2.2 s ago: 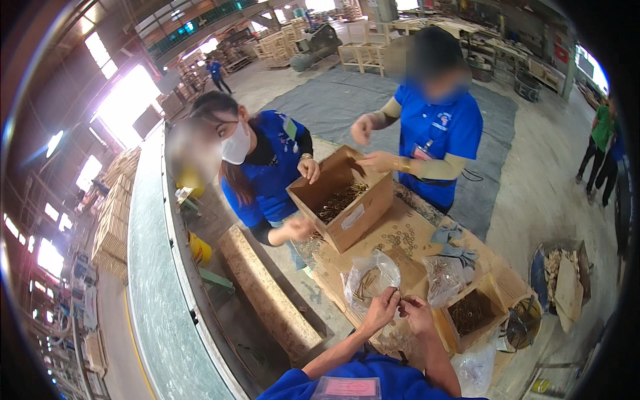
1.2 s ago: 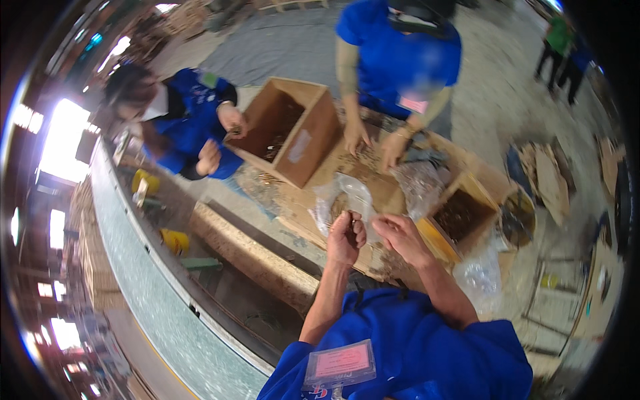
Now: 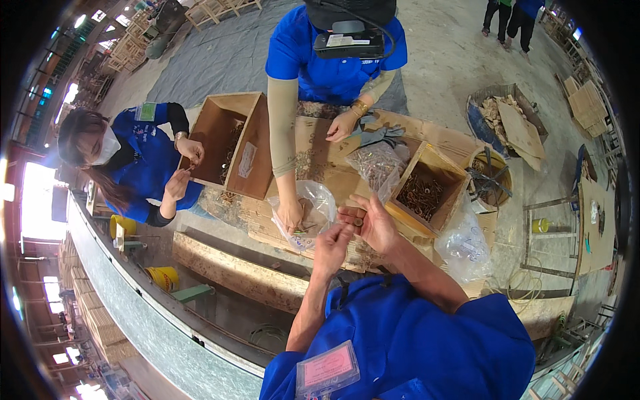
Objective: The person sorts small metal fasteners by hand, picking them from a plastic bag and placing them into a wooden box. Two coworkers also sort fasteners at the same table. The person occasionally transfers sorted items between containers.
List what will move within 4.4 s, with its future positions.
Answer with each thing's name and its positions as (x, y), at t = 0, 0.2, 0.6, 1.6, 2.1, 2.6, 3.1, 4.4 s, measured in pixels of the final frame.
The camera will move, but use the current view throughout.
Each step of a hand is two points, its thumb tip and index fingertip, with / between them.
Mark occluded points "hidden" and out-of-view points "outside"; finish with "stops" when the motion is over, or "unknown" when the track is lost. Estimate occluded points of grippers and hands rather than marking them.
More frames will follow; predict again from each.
handful of brass bolts: (350, 226) (352, 226) (354, 228) (345, 225) (318, 244) hidden hidden hidden
left hand: (349, 226)/(352, 231) (355, 230)/(356, 233) (357, 229)/(358, 233) (353, 229)/(343, 218) (314, 241)/(317, 232) (258, 236)/(272, 238) (279, 236)/(282, 249) (239, 142)/(237, 147)
right hand: (376, 193)/(350, 197) (374, 195)/(349, 192) (353, 217)/(354, 189) (354, 221)/(344, 219) (364, 220)/(358, 212) (375, 183)/(374, 177) (323, 193)/(317, 194) (299, 172)/(298, 171)

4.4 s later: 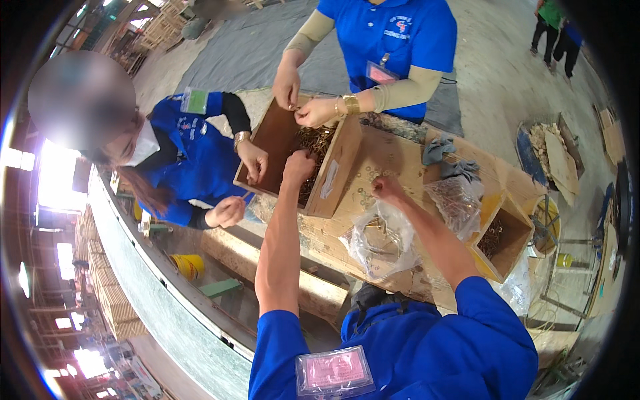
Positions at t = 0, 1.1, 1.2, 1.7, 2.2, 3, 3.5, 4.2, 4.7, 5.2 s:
handful of brass bolts: hidden hidden (378, 239) (421, 270) (434, 278) (428, 286) (413, 273) (394, 256) (426, 281) (429, 282)
handful of metal washers: hidden (435, 274) (436, 274) (429, 278) (434, 285) (428, 285) (424, 284) (431, 278) (430, 281) (434, 282)
left hand: (312, 153)/(307, 157) (377, 235)/(376, 229) (383, 240)/(384, 236) (424, 266)/(425, 263) (435, 281)/(438, 275) (431, 280)/(435, 281) (371, 239)/(374, 237) (399, 256)/(400, 257) (430, 275)/(430, 272) (421, 282)/(433, 273)
right hand: (371, 191)/(370, 190) (434, 265)/(430, 263) (436, 264)/(431, 263) (431, 266)/(422, 266) (441, 267)/(434, 268) (430, 283)/(426, 286) (422, 274)/(414, 271) (429, 266)/(421, 269) (430, 268)/(420, 267) (436, 270)/(423, 269)

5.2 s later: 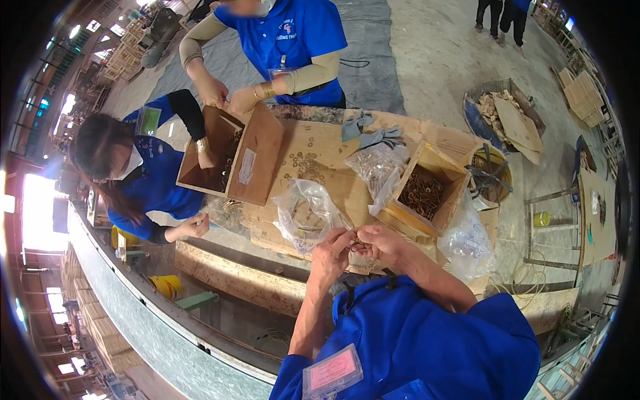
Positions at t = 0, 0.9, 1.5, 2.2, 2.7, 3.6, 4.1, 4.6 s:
handful of brass bolts: (353, 244) hidden hidden (350, 237) (352, 234) (311, 236) hidden hidden
handful of metal washers: (362, 246) (355, 240) (366, 233) (359, 239) (357, 236) (355, 232) (360, 237) (360, 238)
left hand: (346, 245)/(354, 234) (297, 218)/(304, 218) (325, 221)/(326, 225) (350, 242)/(349, 247) (353, 237)/(350, 237) (303, 225)/(311, 223) (322, 212)/(324, 210) (313, 218)/(309, 219)

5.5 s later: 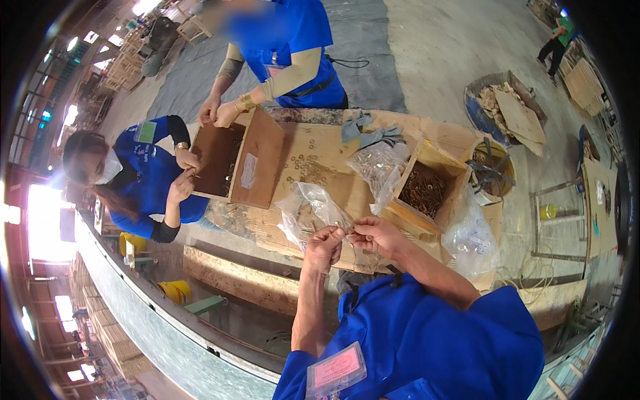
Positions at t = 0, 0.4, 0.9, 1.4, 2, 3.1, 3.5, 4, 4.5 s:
handful of brass bolts: (341, 234) (351, 232) (338, 233) (325, 235) hidden hidden (349, 228) (252, 209) hidden
handful of metal washers: (357, 234) (364, 237) hidden hidden (371, 235) (367, 223) hidden hidden hidden
left hand: (341, 228)/(344, 234) (350, 227)/(351, 227) (360, 237)/(360, 224) (320, 219)/(324, 223) (314, 217)/(308, 219) (365, 240)/(367, 232) (349, 224)/(356, 228) (244, 206)/(248, 204) (230, 149)/(229, 156)
right hand: (358, 225)/(353, 225) (361, 229)/(357, 230) (364, 229)/(357, 229) (355, 230)/(349, 222) (377, 210)/(362, 217) (378, 199)/(355, 210) (379, 201)/(361, 222) (333, 195)/(327, 192) (317, 183)/(308, 158)

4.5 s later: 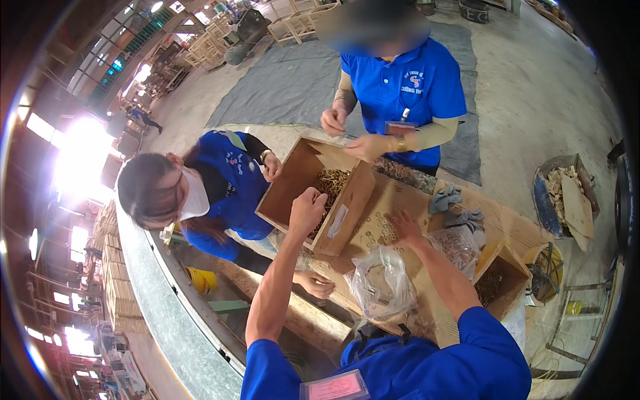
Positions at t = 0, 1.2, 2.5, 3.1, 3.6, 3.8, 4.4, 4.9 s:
left hand: (323, 195)/(319, 200) (312, 295)/(302, 283) (325, 343)/(316, 329) (349, 355)/(345, 347) (381, 306)/(377, 299) (366, 275)/(364, 275) (377, 278)/(373, 275) (373, 278)/(371, 277)
right hand: (390, 244)/(389, 217) (387, 221)/(377, 222) (428, 232)/(423, 229) (413, 302)/(410, 302) (416, 325)/(411, 326) stops

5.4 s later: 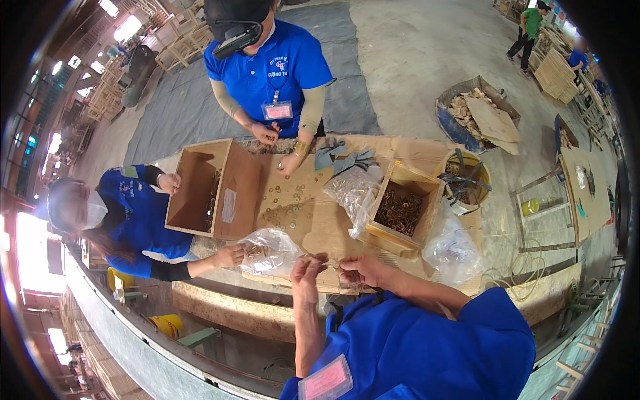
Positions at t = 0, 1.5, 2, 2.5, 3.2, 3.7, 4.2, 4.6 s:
clear plastic bag of small washers: (353, 194) (353, 194) (353, 194) (353, 190) (343, 228) stops
left hand: (316, 259)/(318, 256) (331, 250)/(344, 249) (318, 246)/(321, 244) (359, 220)/(354, 217) (353, 262)/(353, 266) (348, 251)/(346, 246) (352, 240)/(347, 237) (354, 241)/(350, 238)
right hand: (342, 264)/(339, 264) (349, 253)/(340, 253) (357, 268)/(352, 272) (369, 270)/(369, 282) (353, 245)/(358, 260) (349, 255)/(351, 260) stops

